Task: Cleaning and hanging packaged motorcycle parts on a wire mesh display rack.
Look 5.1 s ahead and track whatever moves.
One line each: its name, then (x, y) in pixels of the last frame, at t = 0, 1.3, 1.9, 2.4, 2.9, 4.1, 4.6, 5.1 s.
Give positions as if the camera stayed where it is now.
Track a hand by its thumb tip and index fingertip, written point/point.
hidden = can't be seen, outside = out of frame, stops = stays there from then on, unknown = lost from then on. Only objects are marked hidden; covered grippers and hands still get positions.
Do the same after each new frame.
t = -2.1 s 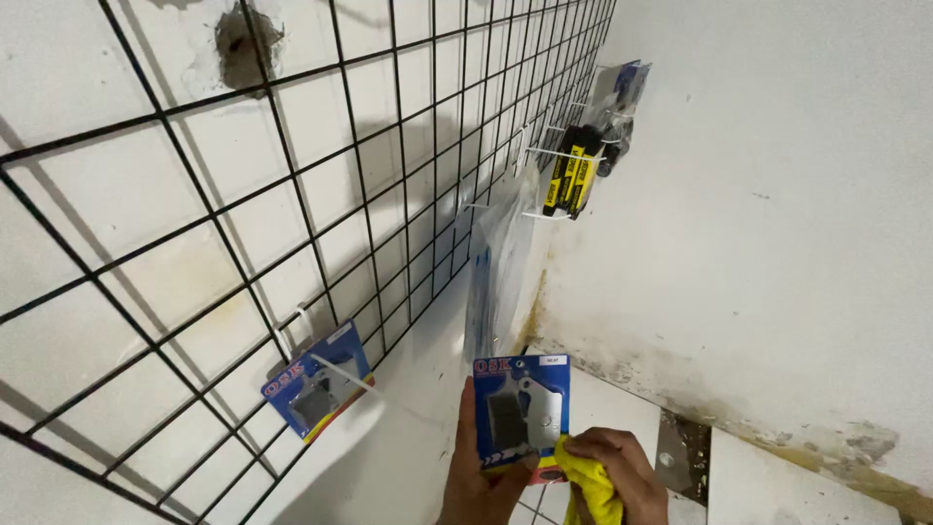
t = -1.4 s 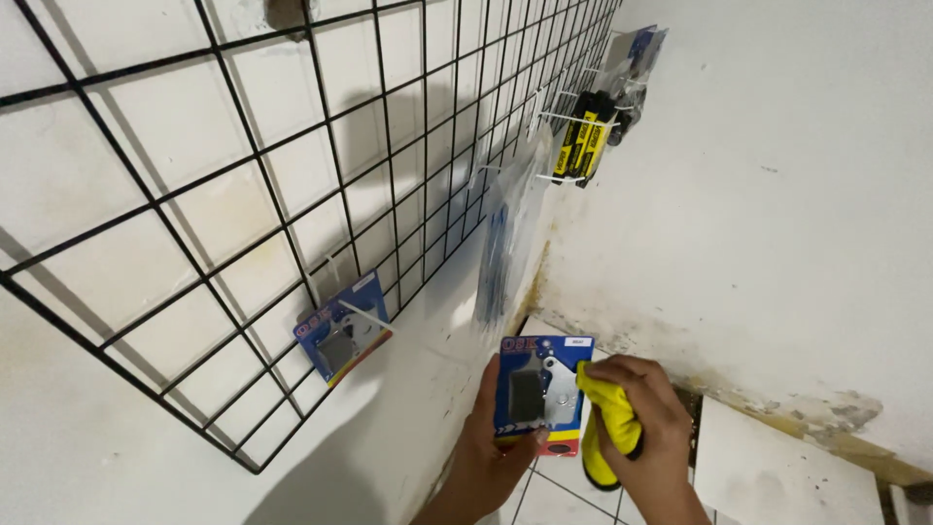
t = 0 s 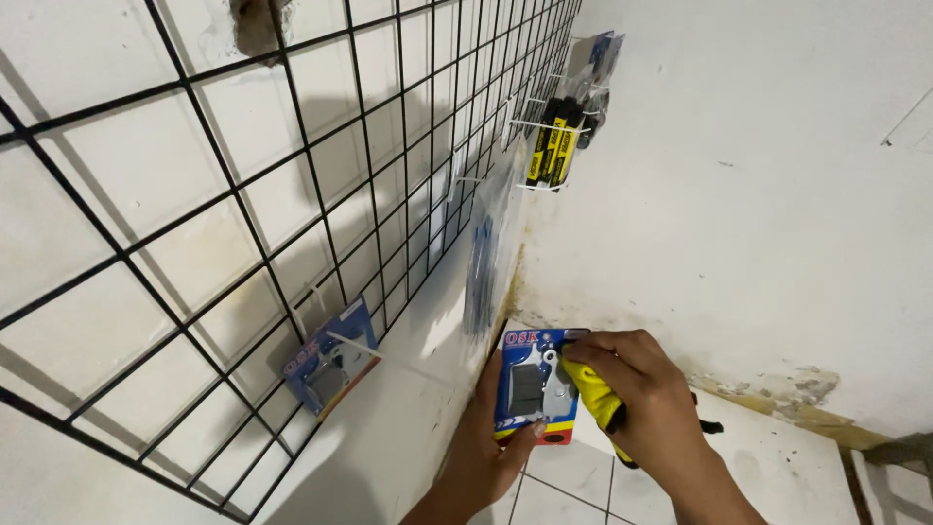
blue OSK brake pad package: (539, 385) (529, 311) (523, 307) (512, 302) (527, 326) (525, 328) (525, 334) (521, 325)
yellow cloth with black trim: (602, 400) (643, 313) (587, 288) (635, 282) (583, 295) (601, 305) (589, 307) (581, 304)
left hand: (532, 433)/(499, 359) (530, 356)/(499, 288) (535, 350)/(511, 290) (511, 346)/(489, 284) (528, 366)/(511, 300) (524, 368)/(505, 305) (526, 368)/(508, 306) (521, 365)/(501, 301)
right hand: (593, 395)/(571, 353) (639, 316)/(589, 289) (529, 291)/(530, 289) (629, 282)/(588, 249) (546, 309)/(512, 290) (576, 314)/(546, 290) (548, 330)/(523, 308) (555, 315)/(522, 286)

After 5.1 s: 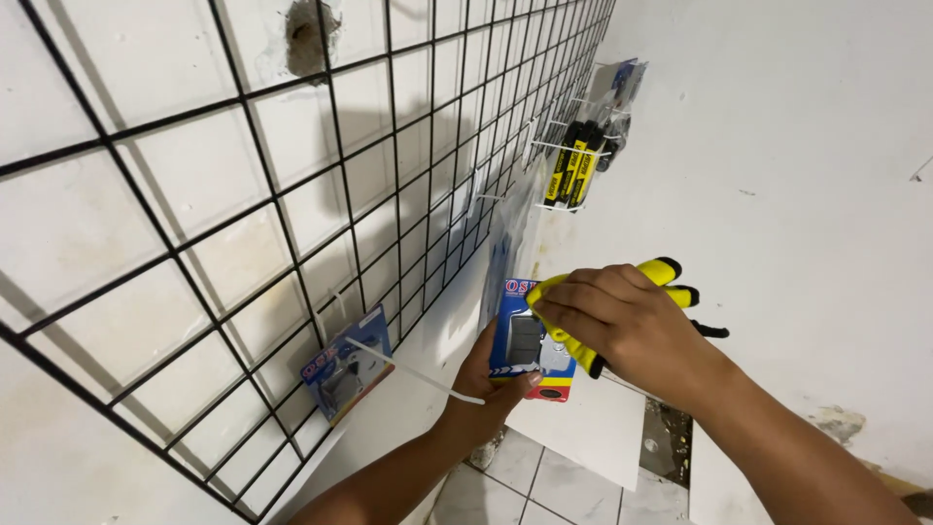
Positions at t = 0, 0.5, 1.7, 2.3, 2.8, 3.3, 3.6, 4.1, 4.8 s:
blue OSK brake pad package: (535, 340) (542, 341) (546, 339) (539, 335) (538, 331) (541, 337) (541, 337) (529, 325) (522, 325)
yellow cloth with black trim: (598, 321) (635, 307) (652, 314) (616, 319) (660, 332) (612, 342) (602, 356) (593, 415) (591, 420)
left hand: (534, 380)/(516, 314) (546, 376)/(524, 314) (538, 378)/(520, 318) (542, 376)/(519, 309) (540, 369)/(517, 305) (543, 378)/(521, 315) (541, 377)/(521, 317) (529, 366)/(500, 305) (529, 363)/(492, 303)
right hand: (571, 330)/(540, 301) (603, 296)/(592, 285) (647, 314)/(605, 277) (575, 313)/(575, 307) (639, 315)/(623, 302) (590, 326)/(582, 319) (594, 339)/(580, 320) (598, 425)/(569, 368) (590, 405)/(562, 378)

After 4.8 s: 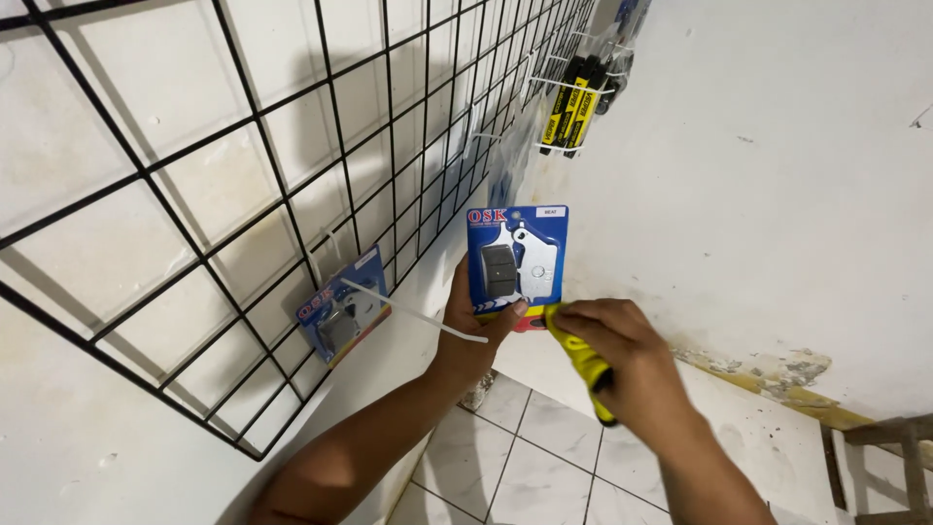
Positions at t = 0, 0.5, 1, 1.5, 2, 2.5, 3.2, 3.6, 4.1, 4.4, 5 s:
blue OSK brake pad package: (518, 267) (531, 274) (525, 271) (538, 274) (561, 293) (565, 321) (542, 288) (542, 285) (540, 288) (546, 299) (552, 297)
yellow cloth with black trim: (585, 360) (597, 327) (567, 355) (570, 362) (670, 319) (627, 335) (596, 327) (594, 322) (577, 337) (595, 337) (594, 336)
left hand: (523, 305)/(487, 244) (539, 316)/(504, 248) (529, 320)/(495, 253) (530, 339)/(509, 270) (537, 342)/(524, 262) (540, 352)/(553, 279) (532, 320)/(523, 282) (535, 317)/(514, 267) (533, 321)/(523, 280) (534, 333)/(517, 280) (538, 328)/(527, 285)
right hand: (584, 346)/(558, 319) (597, 306)/(577, 282) (556, 331)/(545, 316) (546, 332)/(539, 322) (669, 304)/(667, 274) (609, 327)/(626, 281) (584, 325)/(592, 291) (583, 323)/(580, 283) (565, 327)/(560, 301) (586, 341)/(579, 300) (587, 341)/(576, 305)

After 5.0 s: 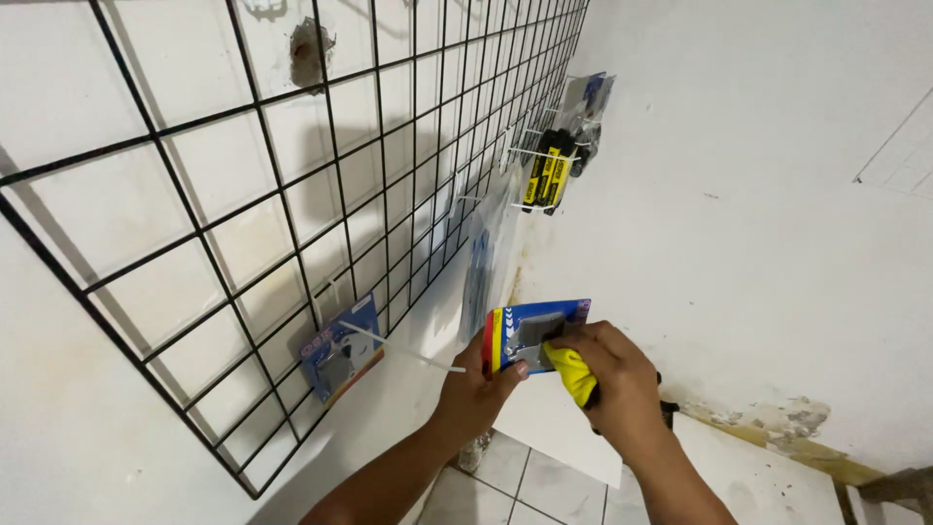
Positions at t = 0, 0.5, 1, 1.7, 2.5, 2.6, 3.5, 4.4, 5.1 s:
blue OSK brake pad package: (535, 338) (553, 336) (556, 327) (545, 339) (542, 345) (542, 345) (538, 352) (547, 363) (557, 375)
yellow cloth with black trim: (574, 373) (567, 376) (566, 369) (599, 372) (594, 394) (593, 392) (583, 404) (580, 407) (586, 401)
left hand: (522, 368)/(511, 329) (540, 373)/(535, 354) (535, 369)/(536, 341) (541, 371)/(538, 354) (548, 383)/(536, 353) (548, 382)/(539, 355) (543, 389)/(529, 357) (541, 399)/(540, 358) (546, 419)/(550, 365)
right hand: (569, 379)/(555, 344) (567, 385)/(547, 346) (565, 377)/(549, 344) (585, 368)/(578, 339) (580, 380)/(582, 354) (580, 390)/(578, 355) (578, 404)/(566, 366) stops

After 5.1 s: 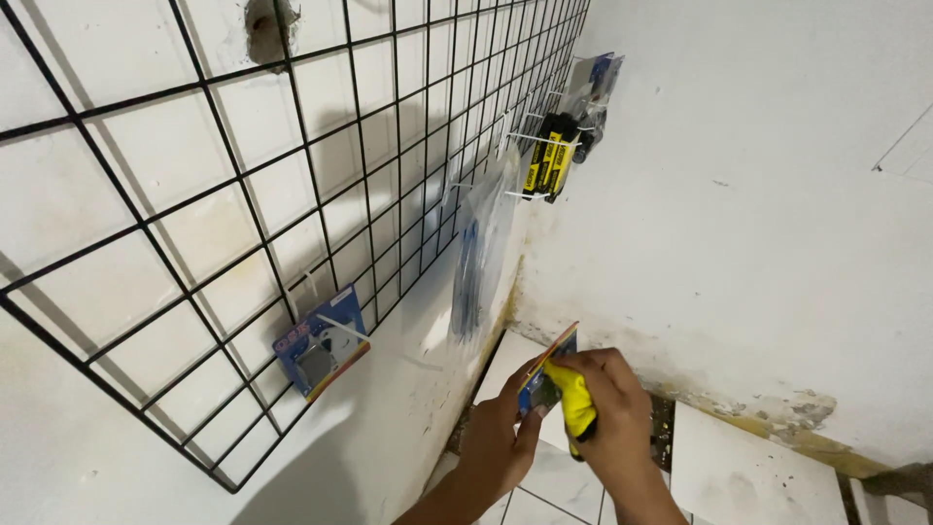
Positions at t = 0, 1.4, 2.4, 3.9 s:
yellow cloth with black trim: (574, 401) (548, 412) (556, 410) (598, 407)
left hand: (533, 417)/(539, 362) (523, 418)/(525, 369) (524, 411)/(527, 361) (526, 411)/(520, 359)
right hand: (564, 407)/(555, 363) (537, 408)/(530, 379) (543, 404)/(535, 370) (582, 393)/(575, 369)

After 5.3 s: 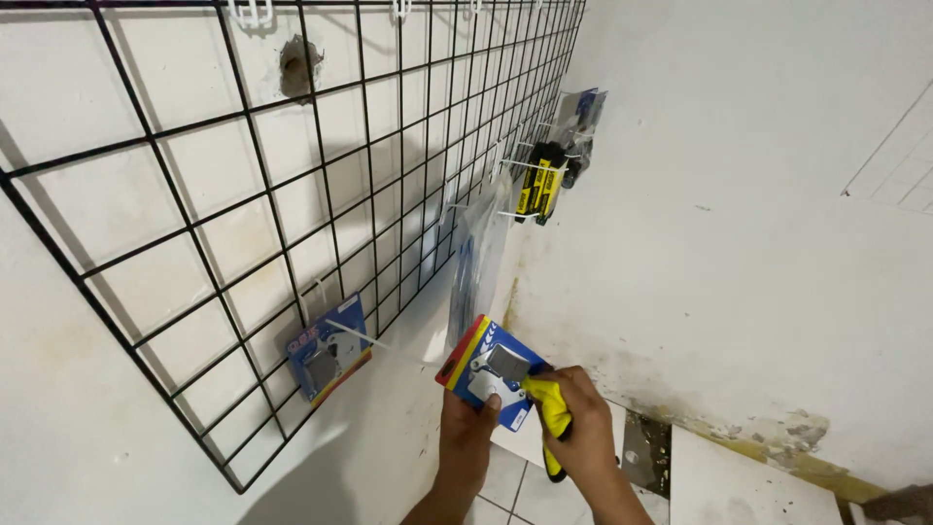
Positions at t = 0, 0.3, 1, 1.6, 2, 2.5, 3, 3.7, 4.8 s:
blue OSK brake pad package: (494, 373) (496, 373) (502, 376) (506, 375) (510, 375) (514, 378) (520, 382) stops
yellow cloth with black trim: (551, 417) (546, 421) (559, 416) (545, 425) (551, 424) (557, 430) (563, 433) (564, 435) (560, 440)
left hand: (498, 404)/(477, 365) (498, 404)/(483, 368) (504, 407)/(490, 368) (509, 409)/(501, 374) (514, 406)/(506, 372) (517, 414)/(507, 380) (520, 421)/(507, 381) (521, 424)/(512, 389) (518, 431)/(508, 390)
right hand: (542, 413)/(533, 382) (539, 423)/(529, 386) (549, 417)/(543, 381) (545, 435)/(531, 393) (548, 434)/(533, 390) (548, 435)/(538, 395) (550, 429)/(542, 397) stops

